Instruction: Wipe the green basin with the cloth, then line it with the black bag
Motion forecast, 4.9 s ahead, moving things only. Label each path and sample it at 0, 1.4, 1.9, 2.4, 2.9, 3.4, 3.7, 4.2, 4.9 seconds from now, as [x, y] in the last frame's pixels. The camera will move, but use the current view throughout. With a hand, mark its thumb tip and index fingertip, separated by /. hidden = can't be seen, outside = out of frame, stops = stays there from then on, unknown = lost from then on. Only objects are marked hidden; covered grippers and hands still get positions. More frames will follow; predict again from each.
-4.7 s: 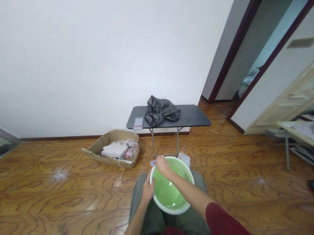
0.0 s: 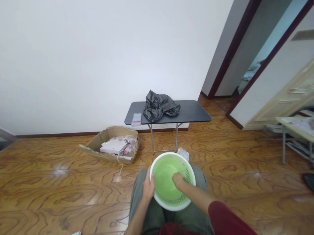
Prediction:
small pale gray cloth: hidden hidden [163, 157] [169, 157] [174, 156] [178, 156] [161, 155] [154, 161] [176, 154]

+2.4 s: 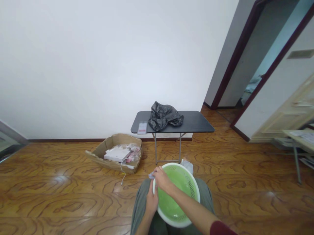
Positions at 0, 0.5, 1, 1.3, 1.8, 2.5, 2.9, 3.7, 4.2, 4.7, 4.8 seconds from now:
small pale gray cloth: [173, 166] [178, 166] [182, 166] [165, 165] [158, 170] [180, 164] [157, 170] [183, 165] [161, 167] [165, 164] [170, 163]

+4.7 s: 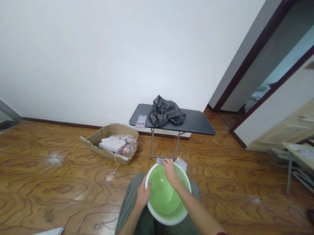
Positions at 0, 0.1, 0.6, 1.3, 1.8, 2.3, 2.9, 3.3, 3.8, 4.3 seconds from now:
small pale gray cloth: [160, 161] [166, 160] [173, 162] [154, 163] [178, 164] [157, 161] [162, 159] [181, 165] [165, 159] [152, 164]
right hand: [165, 165]/[160, 160] [170, 165]/[165, 160] [177, 167]/[172, 161] [159, 168]/[154, 164] [180, 171]/[176, 165] [163, 165]/[157, 162] [167, 164]/[161, 159] [184, 173]/[179, 166] [171, 166]/[165, 160] [157, 167]/[152, 165]

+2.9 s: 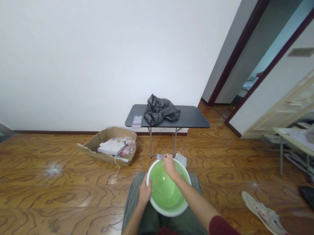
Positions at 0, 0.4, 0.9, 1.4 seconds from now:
small pale gray cloth: [160, 157] [179, 160] [164, 156] [152, 163]
right hand: [166, 161]/[160, 157] [183, 167]/[178, 161] [170, 162]/[164, 157] [157, 165]/[152, 163]

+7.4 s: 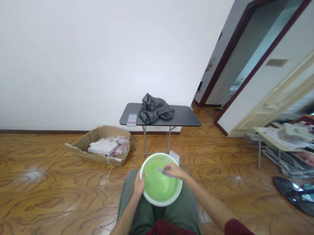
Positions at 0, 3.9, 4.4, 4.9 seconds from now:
green basin with white rim: [161, 180] [160, 153] stops
small pale gray cloth: [163, 172] [185, 121] stops
black plastic bag: [155, 109] [159, 147] [148, 174] [166, 181]
right hand: [167, 169]/[163, 167] [181, 147]/[174, 150] [161, 172]/[159, 171] [167, 194]/[163, 187]

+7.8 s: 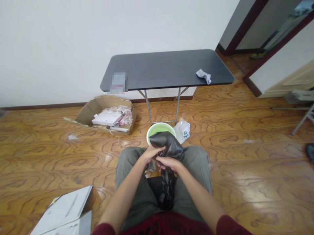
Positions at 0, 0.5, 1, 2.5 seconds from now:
black plastic bag: [166, 160] [162, 160] [166, 166] [156, 168]
left hand: [166, 149]/[164, 143] [158, 142]/[156, 137] [162, 146]/[155, 137] [161, 160]/[158, 147]
right hand: [154, 159]/[157, 163] [169, 147]/[168, 141] [166, 145]/[165, 143] [174, 130]/[175, 132]

